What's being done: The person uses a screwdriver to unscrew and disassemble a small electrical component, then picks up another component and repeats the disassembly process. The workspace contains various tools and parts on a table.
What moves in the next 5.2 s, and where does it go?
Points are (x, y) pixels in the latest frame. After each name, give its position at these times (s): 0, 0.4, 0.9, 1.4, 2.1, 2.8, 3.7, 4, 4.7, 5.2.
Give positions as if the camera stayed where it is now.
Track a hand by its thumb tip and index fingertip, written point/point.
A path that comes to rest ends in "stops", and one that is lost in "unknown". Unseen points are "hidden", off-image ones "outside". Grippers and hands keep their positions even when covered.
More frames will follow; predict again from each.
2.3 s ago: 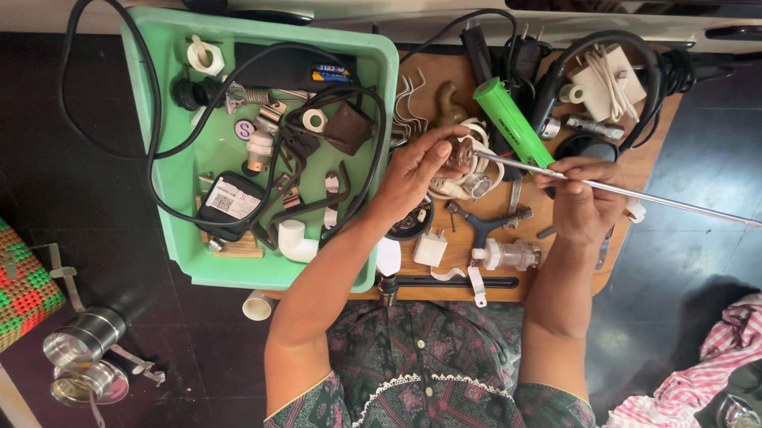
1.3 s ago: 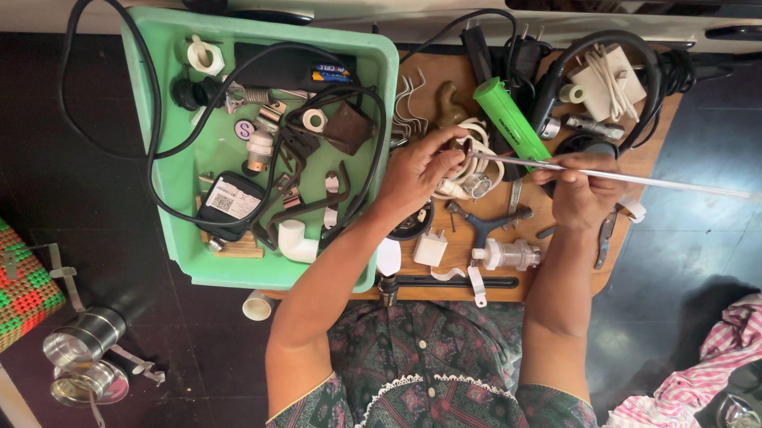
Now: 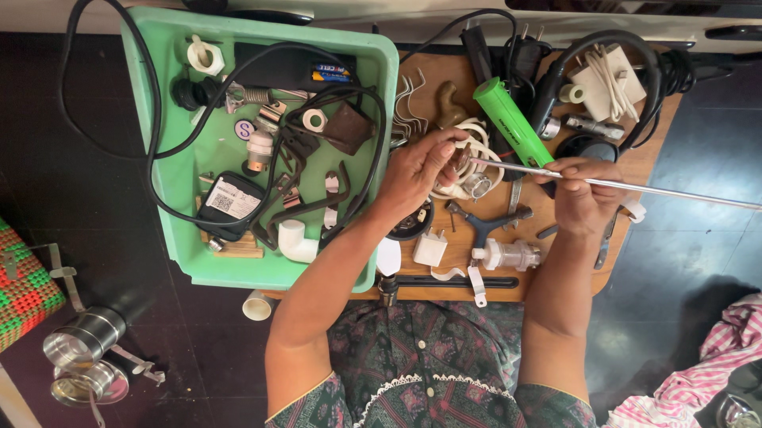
long metal screwdriver: (619, 185) (619, 181) (618, 198) (619, 202) (605, 220) (604, 219) (614, 217) (618, 212) (618, 227) (619, 225)
left hand: (450, 147)/(464, 136) (462, 153)/(466, 132) (459, 168)/(469, 140) (465, 166)/(473, 139) (439, 143)/(460, 119) (450, 148)/(468, 129) (457, 156)/(468, 128) (448, 150)/(465, 128) (451, 152)/(466, 136) (457, 157)/(468, 135)
right hand: (573, 183)/(571, 173) (570, 176)/(569, 164) (577, 185)/(571, 185) (577, 188)/(564, 181) (550, 200)/(554, 196) (546, 197)/(550, 191) (558, 196)/(558, 184) (582, 195)/(579, 184) (569, 213)/(568, 197) (568, 208)/(566, 194)

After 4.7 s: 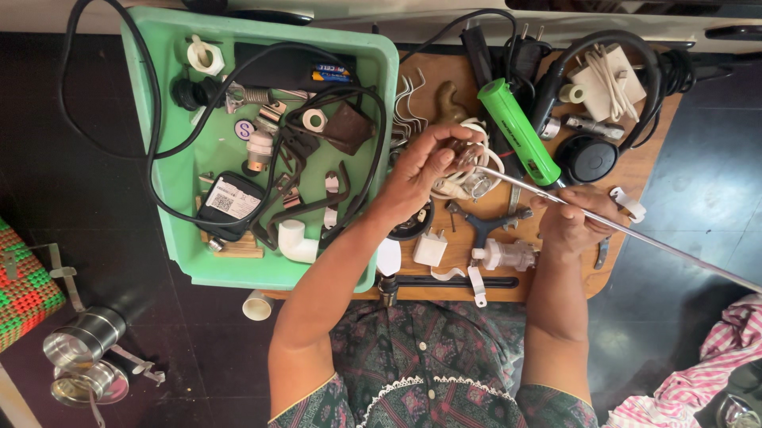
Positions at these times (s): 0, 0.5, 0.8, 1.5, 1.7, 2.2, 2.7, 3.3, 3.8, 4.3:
long metal screwdriver: (619, 228) (619, 226) (619, 226) (619, 222) (619, 220) (619, 212) (624, 206) (625, 198) (556, 214) (511, 224)
small brown electrical plug: (466, 156) (463, 152) (463, 152) (463, 152) (467, 155) (459, 148) (469, 161) (456, 160) (457, 173) hidden
left hand: (452, 153)/(467, 137) (457, 158)/(468, 135) (458, 158)/(467, 137) (460, 160)/(468, 135) (463, 165)/(469, 137) (455, 157)/(460, 131) (466, 170)/(474, 146) (439, 149)/(462, 152) (470, 180)/(479, 168) (458, 186)/(461, 199)
right hand: (569, 214)/(568, 198) (568, 209)/(567, 195) (568, 207)/(568, 195) (569, 202)/(568, 193) (572, 200)/(571, 190) (562, 197)/(563, 183) (577, 190)/(572, 187) (609, 199)/(589, 187) (536, 206)/(521, 195) (476, 226)/(491, 212)

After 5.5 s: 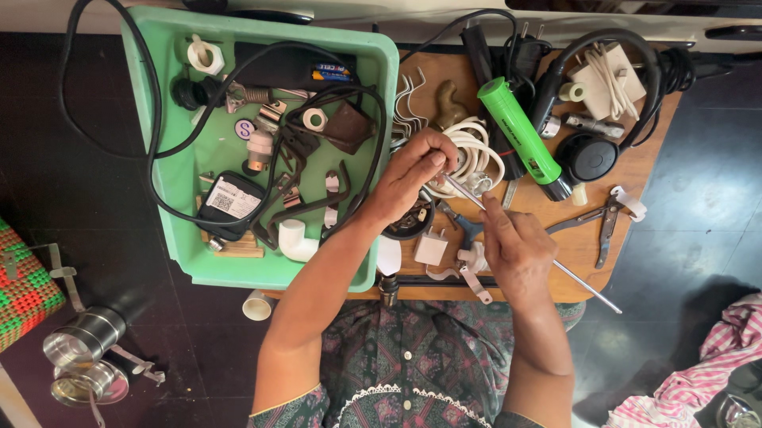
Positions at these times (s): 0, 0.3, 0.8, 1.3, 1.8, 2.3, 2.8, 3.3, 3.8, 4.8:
long metal screwdriver: (530, 243) (536, 256) (525, 270) (538, 250) (547, 193) (527, 193) (531, 188) stops
small brown electrical plug: (437, 166) (436, 167) (435, 161) (434, 155) (433, 150) (440, 152) (444, 154) (470, 189) (470, 182) (480, 196)
left hand: (440, 155)/(450, 161) (443, 154)/(451, 159) (439, 155)/(448, 163) (441, 154)/(448, 157) (439, 151)/(443, 141) (459, 163)/(454, 135) (461, 168)/(445, 136) (473, 217)/(479, 138) (470, 201)/(479, 166) (468, 211)/(481, 182)
right hand: (485, 213)/(487, 194) (496, 221)/(491, 195) (489, 229)/(487, 202) (485, 209)/(485, 192) (526, 169)/(530, 152) (490, 170)/(490, 150) (495, 160)/(502, 148) (464, 205)/(482, 180) (468, 194)/(489, 177) (481, 208)/(492, 176)

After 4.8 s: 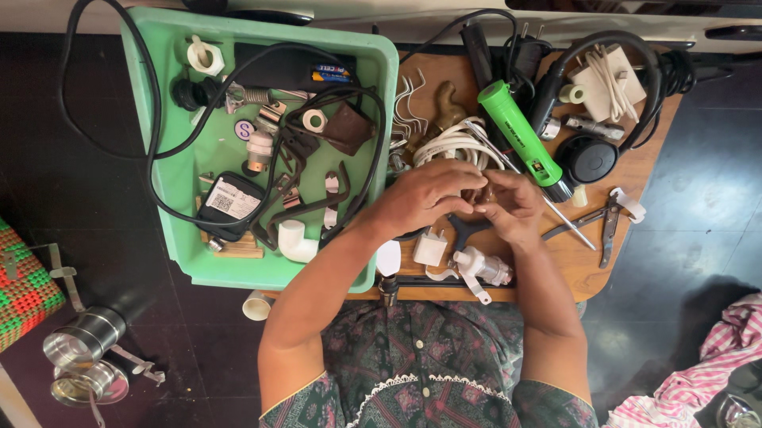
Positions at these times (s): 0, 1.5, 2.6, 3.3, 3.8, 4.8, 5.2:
left hand: (469, 210)/(481, 181) (477, 208)/(484, 174) (481, 210)/(487, 175) (478, 201)/(485, 171) (467, 195)/(491, 164) (440, 182)/(447, 169) (444, 183)/(460, 164)
right hand: (481, 208)/(492, 175) (484, 200)/(502, 183) (491, 209)/(502, 177) (492, 192)/(495, 167) (490, 195)/(501, 183) (495, 177)/(496, 175) (492, 172)/(495, 169)

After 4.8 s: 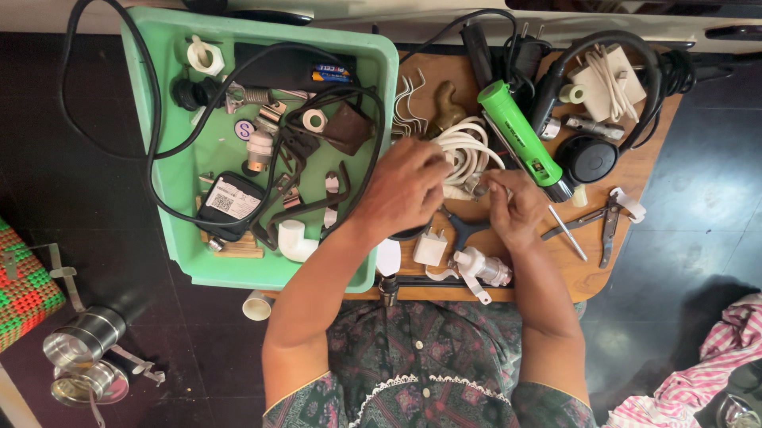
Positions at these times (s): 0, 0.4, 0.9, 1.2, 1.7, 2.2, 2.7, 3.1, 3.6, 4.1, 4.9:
grey lamp holder body: (258, 156) (258, 156) (258, 156) (258, 156) (258, 156) (258, 156) (258, 156) (258, 156) (258, 156) (203, 171) (413, 185)
white lamp holder cap: (261, 140) (261, 140) (261, 140) (261, 140) (261, 140) (261, 140) (261, 140) (261, 140) (261, 140) (208, 146) (509, 191)
left hand: (440, 181)/(447, 169) (444, 182)/(460, 164) (443, 180)/(456, 159) (446, 168)/(460, 153) (443, 169)/(457, 155) (440, 172)/(455, 156) (432, 168)/(442, 151) (442, 177)/(448, 161) (246, 161)/(241, 148) (219, 178)/(188, 153) (513, 207)/(496, 186)
right hand: (495, 176)/(496, 174) (492, 172)/(495, 168) (481, 164)/(482, 160) (479, 167)/(481, 161) (480, 162)/(482, 160) (479, 167)/(479, 162) (439, 197)/(455, 156) (443, 200)/(446, 168) (444, 205)/(443, 167) (479, 201)/(483, 173) (523, 201)/(494, 187)

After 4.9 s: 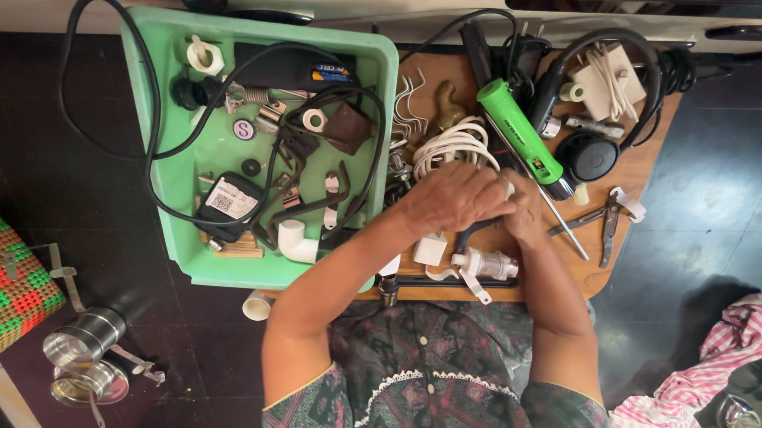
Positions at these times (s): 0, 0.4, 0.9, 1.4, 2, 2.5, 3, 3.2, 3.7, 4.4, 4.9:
grey lamp holder body: (411, 183) (493, 188) (492, 190) (491, 182) (491, 179) (500, 183) (496, 173) (497, 179) stops
white lamp holder cap: (508, 189) (506, 187) (506, 196) (507, 188) (510, 185) (534, 196) (539, 181) (533, 180) (515, 183) stops
left hand: (512, 205)/(496, 184) (505, 208)/(485, 183) (499, 183)/(491, 177) (495, 182)/(488, 167) (496, 185)/(493, 165) (490, 200)/(510, 167) (491, 187)/(509, 153) (488, 192)/(506, 163) stops
right hand: (523, 200)/(493, 186) (520, 194)/(493, 191) (493, 212)/(503, 190) (498, 202)/(515, 171) (497, 191)/(508, 166) (549, 197)/(542, 183) (537, 196)/(548, 171) (520, 187)/(540, 168) (509, 194)/(518, 167) (512, 198)/(519, 170) (519, 200)/(538, 170)

